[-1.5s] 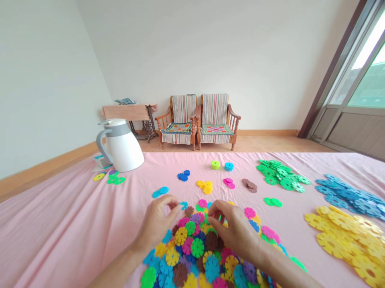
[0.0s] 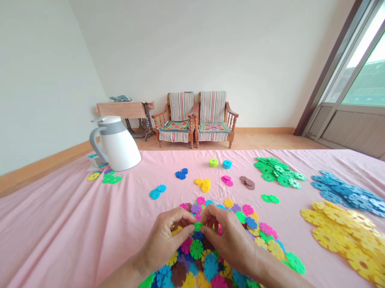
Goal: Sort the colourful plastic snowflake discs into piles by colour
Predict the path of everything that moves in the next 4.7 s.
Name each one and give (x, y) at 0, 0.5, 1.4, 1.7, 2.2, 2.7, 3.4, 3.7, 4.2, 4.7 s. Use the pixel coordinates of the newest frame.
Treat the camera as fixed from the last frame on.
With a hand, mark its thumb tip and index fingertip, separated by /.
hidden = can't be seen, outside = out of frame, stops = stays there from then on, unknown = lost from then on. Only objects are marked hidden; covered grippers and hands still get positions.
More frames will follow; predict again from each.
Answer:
green snowflake disc: (198, 227) (267, 198) (268, 198) hidden hidden hidden hidden hidden hidden hidden
green snowflake disc: (241, 217) (241, 217) (242, 218) (257, 199) (263, 199) (269, 200) stops
brown snowflake disc: hidden hidden hidden (230, 215) (230, 215) (227, 213) (250, 184) (249, 185) (248, 187) hidden
brown snowflake disc: (210, 239) (210, 239) (210, 239) (210, 239) (210, 239) (210, 239) (210, 239) (210, 239) (211, 237) (243, 184)
left hand: (195, 226)/(197, 224) (183, 209)/(183, 215) (181, 209)/(181, 215) (181, 210)/(181, 216) stops
right hand: (205, 229)/(202, 229) (268, 191)/(266, 197) (249, 220)/(242, 217) (260, 199)/(259, 200) (250, 203)/(246, 204) (235, 216)/(230, 213) (254, 183)/(254, 185) (235, 193)/(235, 197) (221, 245)/(213, 245) (245, 188)/(248, 193)

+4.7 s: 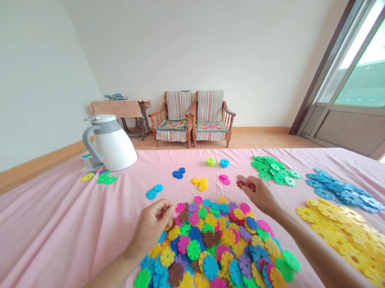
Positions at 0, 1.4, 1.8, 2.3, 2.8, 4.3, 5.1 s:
brown snowflake disc: (209, 238) (242, 188) (244, 187) stops
pink snowflake disc: hidden hidden (234, 215) (233, 214) (235, 191) (234, 185) (234, 185)
pink snowflake disc: hidden hidden (246, 208) (246, 208) (246, 208) (244, 212) (227, 189)
right hand: (243, 187)/(245, 192) (242, 186)/(242, 188) (244, 185)/(243, 187) (240, 219)/(235, 214) (236, 189)/(237, 191) (247, 213)/(244, 208) (247, 198)/(248, 199)

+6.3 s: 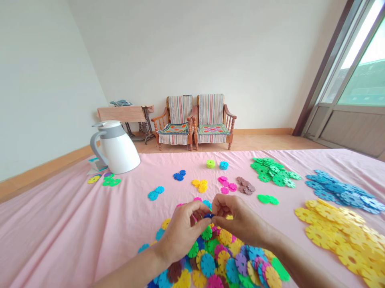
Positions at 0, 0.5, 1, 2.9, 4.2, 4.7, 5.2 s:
dark blue snowflake disc: (209, 216) (181, 181) stops
pink snowflake disc: (197, 200) (197, 200) (197, 200) hidden (222, 185) stops
light blue snowflake disc: (206, 203) (206, 203) (206, 203) (206, 203) (206, 205) (159, 193) (159, 193)
left hand: (212, 220)/(213, 217) (179, 179)/(179, 177) (179, 212)/(186, 208) unknown
right hand: (215, 219)/(216, 219) (223, 204)/(223, 208) (223, 206)/(223, 211) (239, 209)/(241, 216) stops

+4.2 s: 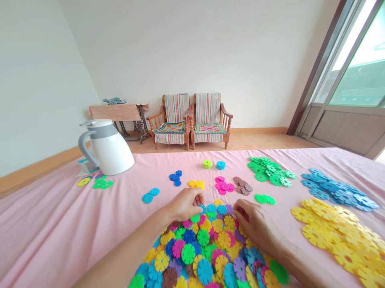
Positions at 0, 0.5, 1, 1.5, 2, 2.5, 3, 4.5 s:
light blue snowflake disc: (203, 208) (154, 196) (153, 196) (153, 196) hidden hidden hidden hidden
light blue snowflake disc: (212, 208) (212, 208) (212, 208) (194, 191) (154, 200) (154, 200) (154, 200) hidden
light blue snowflake disc: (222, 210) (222, 210) (222, 210) (222, 210) (222, 210) (224, 208) (206, 196) (159, 195)
left hand: (199, 210)/(203, 206) (154, 191)/(157, 190) (206, 210)/(216, 211) (191, 192)/(197, 193) (164, 186)/(168, 186) (224, 210)/(228, 207) (204, 195)/(207, 196) (160, 237)/(161, 226)
right hand: (236, 211)/(237, 218) (236, 213)/(237, 218) (237, 213)/(238, 219) (239, 213)/(238, 219) (237, 213)/(238, 219) (243, 207)/(242, 214) (242, 208)/(242, 214) (239, 208)/(241, 215)

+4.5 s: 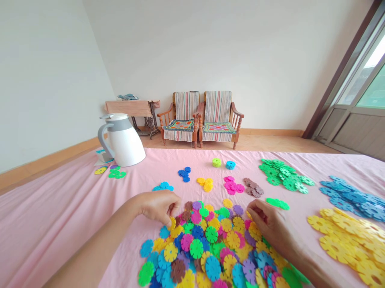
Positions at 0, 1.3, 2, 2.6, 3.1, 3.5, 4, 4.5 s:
brown snowflake disc: (186, 215) (186, 213) (229, 210) (250, 188) (250, 190) (250, 190) (250, 190) hidden
yellow snowflake disc: hidden hidden hidden (252, 214) (252, 214) (252, 214) (252, 210) (209, 185)
left hand: (169, 228)/(171, 218) (178, 216)/(180, 212) (227, 211)/(224, 206) (180, 213)/(179, 215) (157, 224)/(156, 221) outside/(195, 225) (207, 253)/(209, 211) (203, 235)/(205, 208)
right hand: (250, 210)/(251, 216) (250, 210)/(250, 217) (243, 213)/(238, 213) (254, 189)/(252, 192) (260, 201)/(256, 202) (256, 216)/(253, 211) (252, 211)/(255, 211) (218, 185)/(215, 185)

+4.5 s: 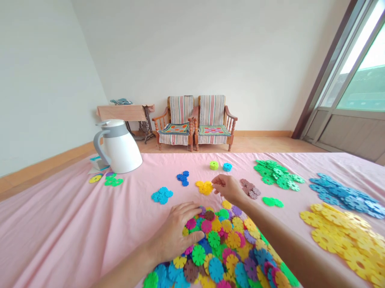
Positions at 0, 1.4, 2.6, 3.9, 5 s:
yellow snowflake disc: (227, 205) (221, 206) (199, 192) stops
left hand: (206, 237)/(206, 211) (198, 223)/(204, 220) (205, 235)/(217, 232) (178, 206)/(184, 208) (175, 212)/(179, 216)
right hand: (217, 187)/(214, 187) (225, 208)/(222, 205) (215, 209)/(210, 207) (214, 219)/(212, 213) (261, 213)/(257, 213)

